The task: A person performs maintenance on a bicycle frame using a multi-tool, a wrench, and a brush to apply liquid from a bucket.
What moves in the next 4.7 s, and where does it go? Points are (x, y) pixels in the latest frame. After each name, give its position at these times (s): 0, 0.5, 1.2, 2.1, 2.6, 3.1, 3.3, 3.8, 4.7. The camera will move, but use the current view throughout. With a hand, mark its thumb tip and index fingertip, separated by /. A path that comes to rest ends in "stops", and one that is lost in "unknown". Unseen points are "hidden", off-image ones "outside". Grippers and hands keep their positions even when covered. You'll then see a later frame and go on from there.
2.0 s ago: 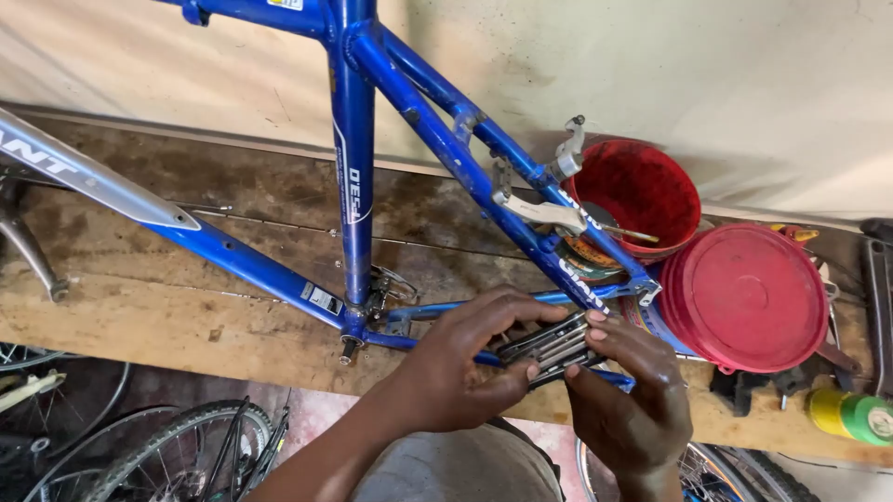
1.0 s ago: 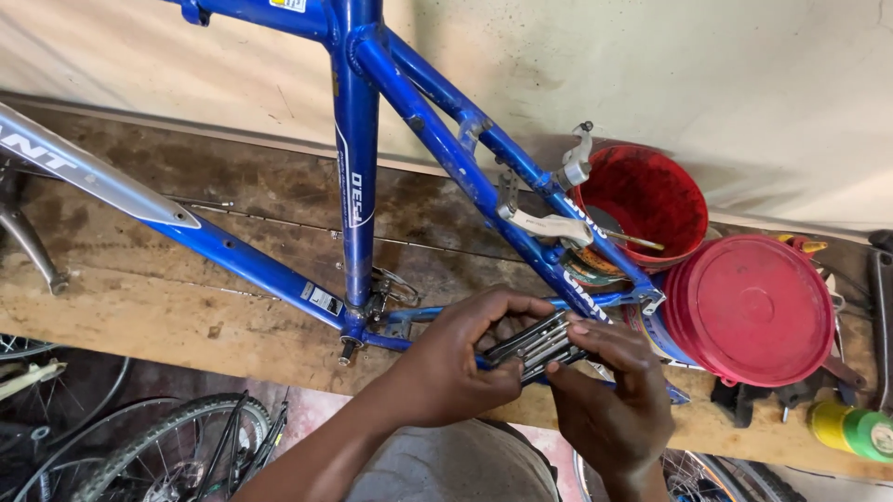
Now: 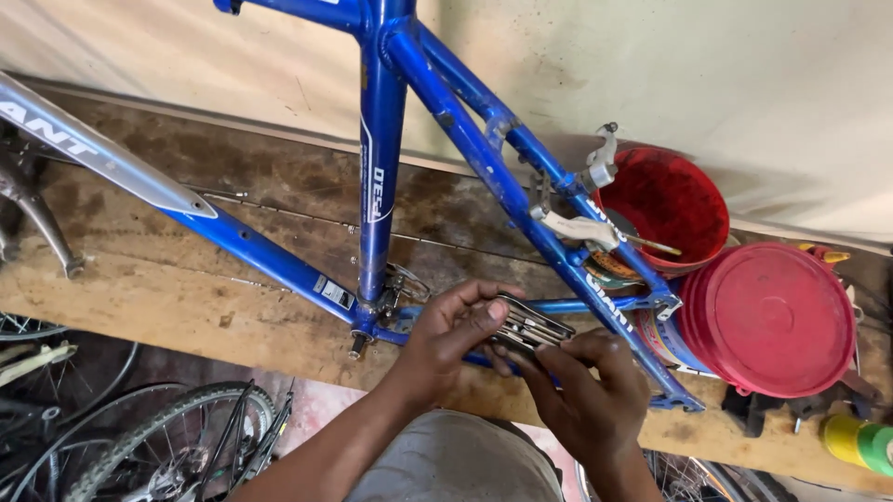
black folding multi-tool: (530, 329) (509, 367) (501, 342) (518, 346) (513, 337) (528, 346) (526, 340) (534, 343) (539, 333)
left hand: (504, 308)/(526, 298) (516, 311)/(516, 325) (497, 302)/(497, 314) (495, 309)/(501, 307) (486, 308)/(491, 305) (499, 317)/(504, 310) (530, 343)/(520, 306) (516, 348)/(521, 318) (482, 319)/(491, 304)
right hand: (524, 353)/(541, 353) (479, 375)/(502, 359) (492, 366)/(538, 384) (560, 364)/(563, 368) (549, 347)/(566, 323) (581, 350)/(578, 319) (564, 348)/(560, 319) (563, 349)/(561, 320) (590, 356)/(598, 322)

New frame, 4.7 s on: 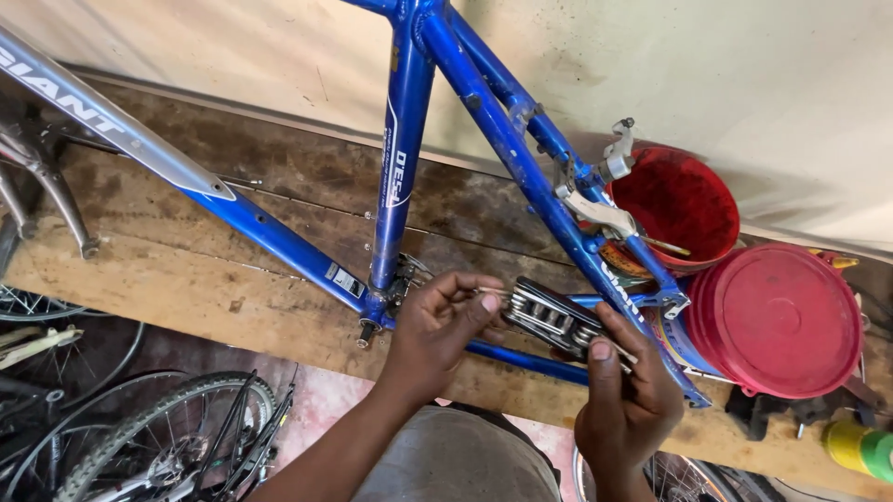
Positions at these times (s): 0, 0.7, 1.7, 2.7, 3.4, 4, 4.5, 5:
black folding multi-tool: (551, 318) (535, 333) (533, 342) (777, 275) (705, 143) stops
left hand: (496, 302)/(504, 289) (512, 300)/(508, 287) (512, 309)/(507, 312) (579, 303)/(569, 241) (603, 249)/(553, 155) (604, 253)/(589, 142) stops
right hand: (602, 341)/(610, 309) (527, 362)/(539, 306) (530, 329)/(517, 311) (702, 251)/(690, 260) (659, 135)/(656, 147) (663, 138)/(660, 168) stops

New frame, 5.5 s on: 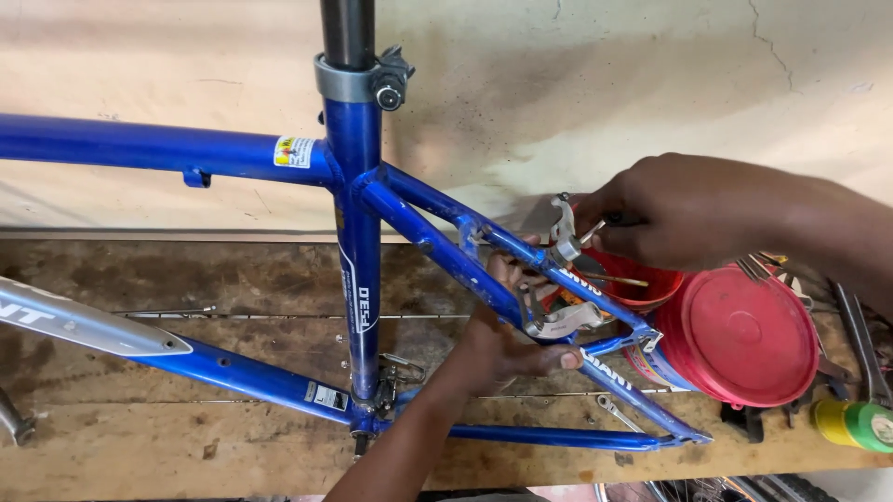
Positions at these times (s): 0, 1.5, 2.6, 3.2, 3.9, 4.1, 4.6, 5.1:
black folding multi-tool: (625, 222) (660, 224) (683, 164) (678, 180) (659, 180) (670, 177) (668, 179) (670, 189)
left hand: (576, 352)/(536, 236) (571, 357)/(537, 237) (449, 235)/(492, 192) (591, 218)/(664, 184) (635, 205)/(670, 184) (640, 206)/(671, 188) (635, 208)/(646, 206) (645, 168)/(657, 191)
right hand: (596, 236)/(580, 240) (625, 247)/(619, 261) (651, 201)/(608, 199) (619, 234)/(604, 239) (694, 190)/(702, 129) (678, 185)/(702, 102) (654, 242)/(625, 178) (693, 181)/(668, 175)

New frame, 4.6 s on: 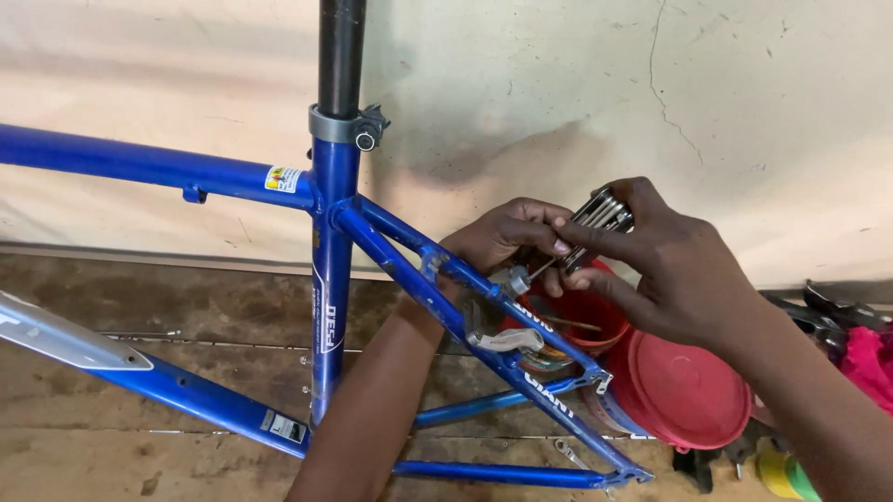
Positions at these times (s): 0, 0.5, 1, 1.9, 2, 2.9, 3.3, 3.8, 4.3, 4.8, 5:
black folding multi-tool: (592, 230) (592, 238) (596, 242) (597, 241) (587, 247) (603, 249) (599, 243) (601, 241) (589, 244) (599, 241) (591, 252)
left hand: (567, 253)/(576, 252) (568, 219)/(581, 239) (571, 257)/(571, 227) (560, 233)/(582, 224) (564, 243)/(592, 215) (569, 250)/(597, 235) (569, 254)/(580, 228) (569, 257)/(590, 229) (560, 264)/(578, 229) (567, 261)/(584, 219) (563, 273)/(584, 225)
right hand: (580, 281)/(559, 228) (609, 232)/(591, 227) (608, 218)/(604, 240) (614, 238)/(591, 218) (619, 247)/(599, 266) (649, 239)/(599, 217) (625, 229)/(603, 209) (617, 235)/(605, 189) (626, 256)/(613, 257) (605, 227)/(594, 234) (605, 246)/(587, 235)

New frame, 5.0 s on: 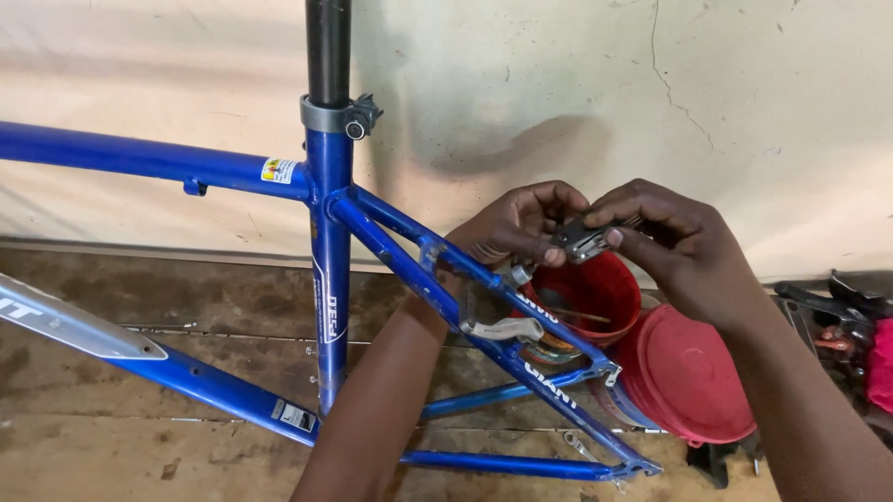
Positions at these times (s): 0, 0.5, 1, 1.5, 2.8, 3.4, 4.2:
black folding multi-tool: (589, 237) (701, 250) (636, 379) (591, 418) (538, 425) stops
silver brake arm: (520, 271) (521, 264) (519, 261) (519, 261) (520, 257) stops
left hand: (562, 259)/(584, 211) (507, 214)/(524, 208) (508, 316)/(512, 310) (493, 312)/(491, 305) (520, 281)/(514, 261) (515, 282)/(516, 260) (515, 286)/(508, 265)
right hand: (605, 231)/(587, 221) (722, 272)/(745, 249) (645, 394)/(647, 364) (608, 424)/(597, 398) (580, 312)/(568, 319) (525, 258)/(533, 280) (525, 263)/(525, 269)

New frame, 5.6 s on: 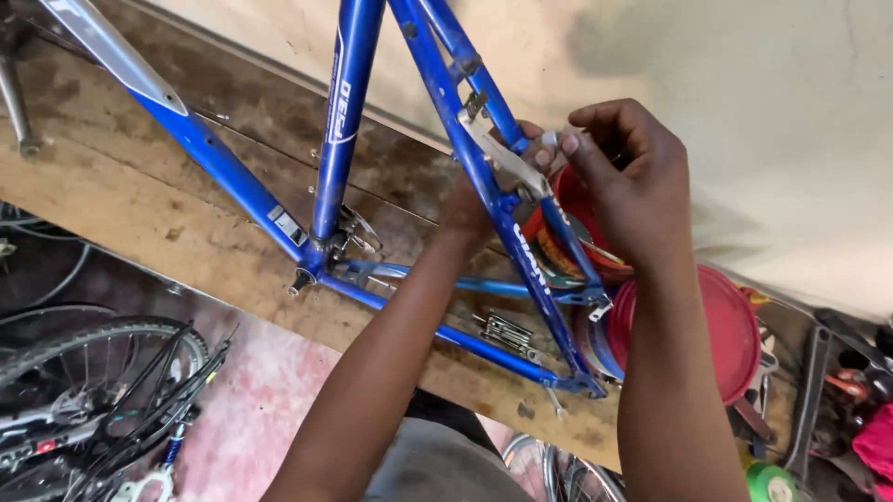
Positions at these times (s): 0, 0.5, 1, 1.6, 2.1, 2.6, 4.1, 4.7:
silver brake arm: (548, 142) (548, 144) (549, 134) (550, 133) (552, 131) (548, 131) (568, 106) (563, 106)
left hand: (516, 139)/(537, 128) (523, 165)/(533, 138) (551, 166)/(547, 141) (555, 157)/(551, 137) (554, 161)/(551, 143) (551, 163)/(549, 141) (539, 167)/(544, 135) (537, 165)/(538, 137)
right hand: (572, 136)/(574, 123) (562, 140)/(562, 127) (556, 134)/(556, 125) (562, 136)/(555, 123) (566, 136)/(557, 128) (564, 133)/(552, 128) (546, 84)/(517, 138) (537, 117)/(545, 175)

